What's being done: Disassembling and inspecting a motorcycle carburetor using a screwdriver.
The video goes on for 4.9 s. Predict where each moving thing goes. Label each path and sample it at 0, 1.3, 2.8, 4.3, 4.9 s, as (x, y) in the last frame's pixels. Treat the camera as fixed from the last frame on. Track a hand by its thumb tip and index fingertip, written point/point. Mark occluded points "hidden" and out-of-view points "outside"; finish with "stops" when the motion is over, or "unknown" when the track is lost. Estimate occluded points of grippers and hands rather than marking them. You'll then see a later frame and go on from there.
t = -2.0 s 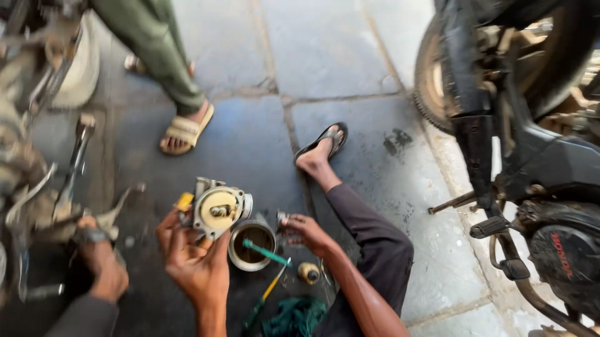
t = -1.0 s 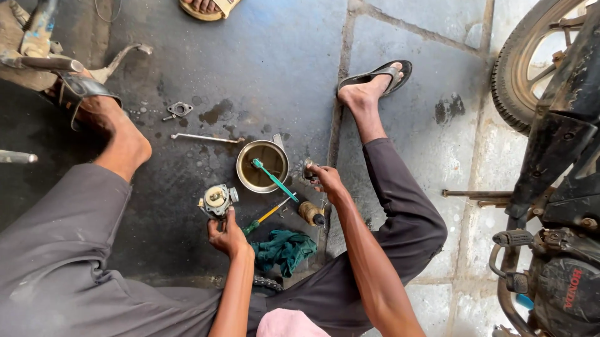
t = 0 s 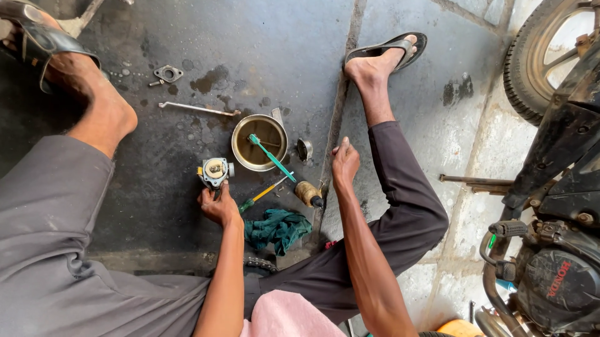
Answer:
carburetor body with cream float: (216, 172) (196, 155) (217, 155) (264, 200) (226, 198)
yellow and green screwdriver: (265, 192) (343, 166) (332, 146) (301, 210) (324, 235)
left hand: (225, 181)/(216, 182) (213, 166)/(200, 160) (232, 168)/(214, 159) (217, 223)/(279, 165) (199, 208)/(234, 162)
right hand: (344, 139)/(333, 151) (340, 165)/(331, 164) (322, 139)/(323, 145) (299, 213)/(284, 208) (337, 270)/(340, 234)

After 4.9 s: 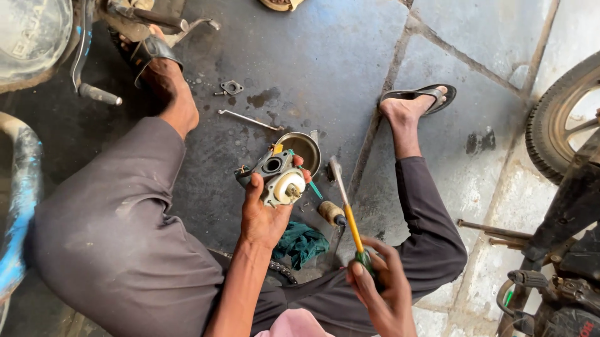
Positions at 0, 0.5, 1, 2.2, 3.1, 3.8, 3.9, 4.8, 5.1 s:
carburetor body with cream float: (276, 178) (277, 179) (278, 180) (277, 178) (265, 175) stops
yellow and green screwdriver: (353, 227) (374, 263) (372, 263) (435, 150) (394, 188) (377, 236) (376, 236) (372, 240) (364, 246)
left hand: (257, 178)/(285, 152) (275, 187)/(286, 158) (279, 189)/(286, 156) (278, 185)/(285, 156) (267, 177)/(278, 152) (273, 178)/(277, 153) (274, 178)/(277, 152) (277, 180)/(275, 153) (280, 182)/(272, 152)
right hand: (358, 267)/(363, 237) (396, 299)/(399, 270) (398, 299)/(399, 270) (439, 155)/(442, 148) (423, 218)/(417, 197) (407, 264)/(401, 241) (404, 264)/(400, 240) (399, 270)/(397, 246) (390, 282)/(389, 261)

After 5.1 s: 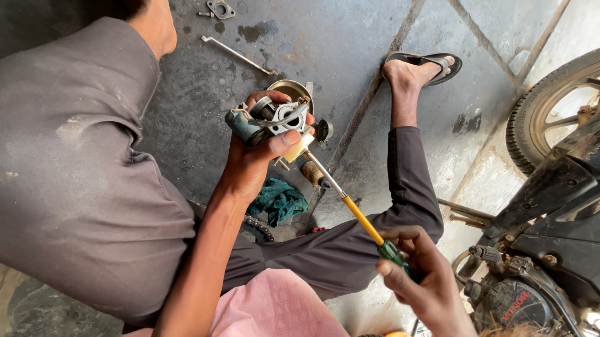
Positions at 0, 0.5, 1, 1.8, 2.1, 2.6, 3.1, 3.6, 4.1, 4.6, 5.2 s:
carburetor body with cream float: (274, 125) (237, 159) (210, 168) (219, 172) (217, 173) (213, 168) (216, 159) (215, 162) (212, 168) (205, 176) (204, 174)
yellow and green screwdriver: (363, 220) (340, 247) (327, 251) (335, 258) (341, 251) (342, 254) (337, 254) (335, 254) stops
left hand: (293, 137)/(286, 101) (267, 168)/(252, 126) (241, 177)/(220, 137) (251, 178)/(231, 140) (250, 181)/(231, 141) (244, 172)/(223, 137) (242, 166)/(228, 133) (242, 165)/(227, 133) (242, 170)/(220, 139) (237, 178)/(214, 150) (238, 175)/(215, 148)
right hand: (386, 259)/(386, 238) (378, 275)/(363, 268) (369, 274)/(360, 276) (369, 288)/(374, 272) (360, 285)/(374, 261) (365, 291)/(371, 262) (367, 294)/(371, 254) (362, 293)/(369, 252) (356, 288)/(370, 248) (352, 287)/(363, 252) (358, 298)/(376, 265)

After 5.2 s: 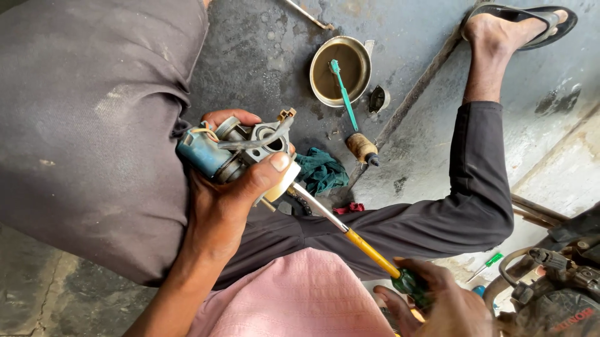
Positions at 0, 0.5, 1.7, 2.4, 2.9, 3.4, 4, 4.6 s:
carburetor body with cream float: (242, 154) (243, 162) (238, 156) (234, 163) (236, 165) (251, 146) (257, 145) (261, 142)
yellow and green screwdriver: (364, 245) (368, 253) (365, 250) (362, 257) (357, 256) (376, 261) (362, 257) (361, 258)
left hand: (281, 161)/(256, 124) (280, 167)/(257, 130) (274, 160)/(251, 124) (274, 169)/(250, 133) (275, 172)/(247, 137) (270, 143)/(270, 119) (280, 146)/(274, 120) (286, 142)/(278, 115)
right hand: (389, 294)/(413, 262) (404, 298)/(425, 264) (419, 315)/(428, 263) (400, 296)/(422, 271) (394, 307)/(409, 274) (419, 306)/(436, 269) (411, 307)/(426, 269) (407, 312)/(422, 267)

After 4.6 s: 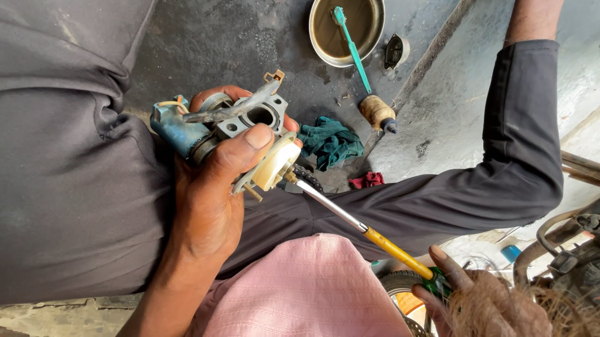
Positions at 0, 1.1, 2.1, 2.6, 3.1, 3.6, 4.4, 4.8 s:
carburetor body with cream float: (230, 134) (228, 138) (221, 136) (218, 141) (220, 145) (214, 147) (210, 142) (210, 142)
yellow and green screwdriver: (375, 238) (370, 239) (369, 235) (369, 242) (357, 243) stops
left hand: (257, 133)/(251, 97) (266, 140)/(246, 101) (262, 135)/(242, 97) (259, 142)/(239, 102) (258, 148)/(234, 109) (251, 145)/(228, 110) (250, 140)/(230, 104) (248, 141)/(227, 104)
right hand: (426, 294)/(443, 247) (419, 291)/(431, 250) (426, 328)/(435, 282) (427, 299)/(442, 265) (404, 287)/(420, 259) (408, 287)/(415, 246) (419, 293)/(415, 251) (422, 296)/(416, 257)

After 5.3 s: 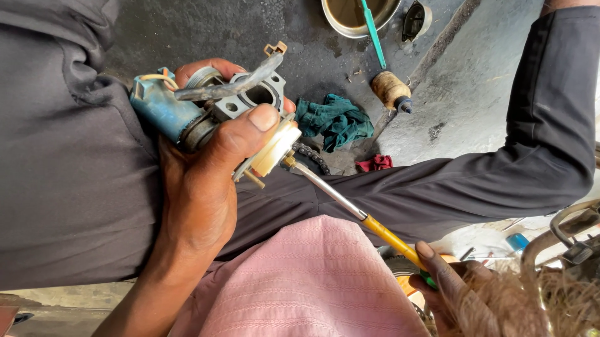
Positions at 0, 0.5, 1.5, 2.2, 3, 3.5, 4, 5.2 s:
carburetor body with cream float: (218, 112) (220, 109) (218, 121) (224, 114) (250, 95) (269, 95) (292, 95) (327, 55)
small metal float bowl: (416, 22) (416, 22) (416, 22) (416, 22) (416, 22) (416, 22) (418, 24) (497, 53)
yellow and green screwdriver: (369, 222) (370, 223) (362, 234) (377, 225) (296, 42) stops
left hand: (261, 115)/(242, 75) (265, 110)/(246, 82) (265, 122)/(235, 81) (266, 113)/(241, 72) (252, 71)/(266, 62) (182, 34)/(278, 64) (212, 20)/(305, 59) outside/(354, 15)
right hand: (436, 285)/(431, 251) (439, 290)/(431, 255) (404, 319)/(407, 280) (421, 283)/(427, 237) (325, 73)/(327, 61) (425, 20)/(425, 41) (424, 26)/(418, 30) (449, 139)/(443, 71)

